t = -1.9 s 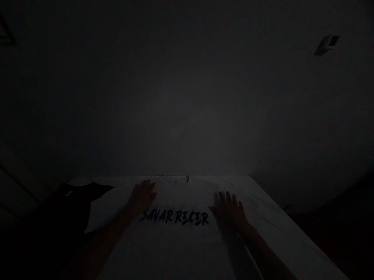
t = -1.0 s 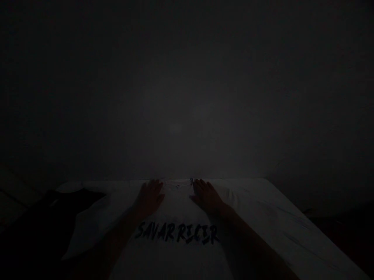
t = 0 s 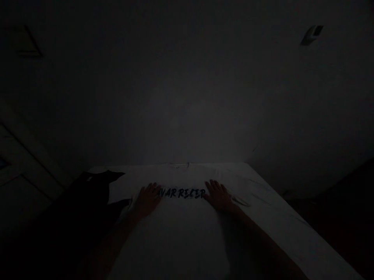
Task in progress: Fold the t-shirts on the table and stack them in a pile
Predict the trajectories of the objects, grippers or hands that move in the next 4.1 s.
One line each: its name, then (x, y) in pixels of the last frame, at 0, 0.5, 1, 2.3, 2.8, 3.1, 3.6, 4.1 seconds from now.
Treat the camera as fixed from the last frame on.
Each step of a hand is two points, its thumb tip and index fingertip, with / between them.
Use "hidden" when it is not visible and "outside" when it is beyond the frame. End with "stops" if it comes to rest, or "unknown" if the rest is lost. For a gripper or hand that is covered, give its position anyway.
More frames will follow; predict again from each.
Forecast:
white t-shirt with black lettering: (178, 218) (178, 218) (178, 218) (185, 225) (182, 221) (179, 212) (180, 222) (180, 222)
left hand: (159, 195)/(161, 186) (153, 237)/(155, 219) (152, 236)/(153, 218) (242, 195)/(239, 189) (245, 195)/(245, 191) (223, 176)/(225, 172) (226, 179)/(226, 172) (209, 208)/(208, 193)
right hand: (203, 193)/(207, 182) (208, 231)/(212, 208) (218, 237)/(221, 215) unknown

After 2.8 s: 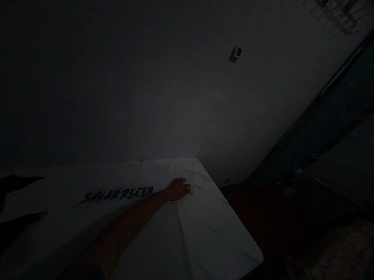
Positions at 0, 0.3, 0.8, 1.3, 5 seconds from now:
white t-shirt with black lettering: (120, 227) (118, 218) (118, 229) (118, 229) (127, 233)
left hand: (188, 189)/(189, 185) (173, 173)/(176, 169) (176, 175)/(177, 169) (150, 207)/(153, 192) unknown

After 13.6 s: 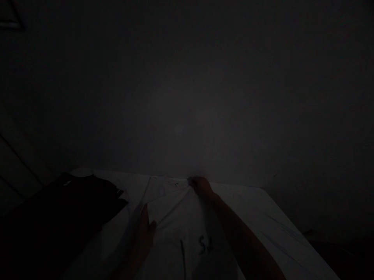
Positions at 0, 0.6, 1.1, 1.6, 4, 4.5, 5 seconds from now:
white t-shirt with black lettering: (176, 235) (172, 264) outside outside outside outside outside
left hand: (150, 221)/(144, 203) (164, 225)/(169, 211) (160, 240)/(161, 240) (172, 222)/(174, 210) unknown
right hand: (191, 182)/(192, 184) (182, 201)/(181, 190) (176, 243)/(178, 239) (184, 219)/(183, 207) unknown

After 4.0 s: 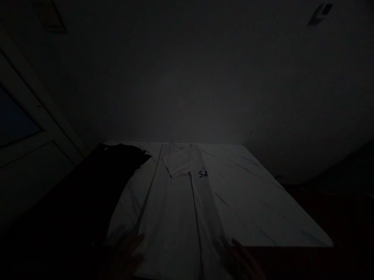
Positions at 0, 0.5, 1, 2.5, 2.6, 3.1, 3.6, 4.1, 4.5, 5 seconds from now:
white t-shirt with black lettering: (181, 208) (181, 192) (180, 183) (180, 179) stops

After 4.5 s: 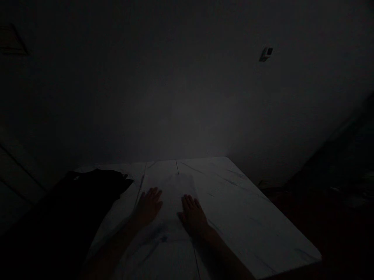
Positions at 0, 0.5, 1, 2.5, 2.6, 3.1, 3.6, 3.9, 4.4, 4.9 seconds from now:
left hand: (161, 201)/(163, 191) (195, 184)/(196, 177) (196, 180)/(195, 171) (154, 223)/(154, 207) (155, 220)/(156, 204) (160, 218)/(161, 204) (163, 210)/(164, 199) (163, 212)/(165, 201) (161, 226)/(164, 210) (166, 192)/(169, 184)
right hand: (178, 213)/(180, 198) (179, 235)/(181, 213) (178, 235)/(185, 213) (145, 191)/(144, 181) (152, 196)/(150, 186) (164, 184)/(166, 175) (167, 199)/(168, 187) (176, 209)/(179, 194) (173, 233)/(174, 213) (168, 191)/(168, 182)

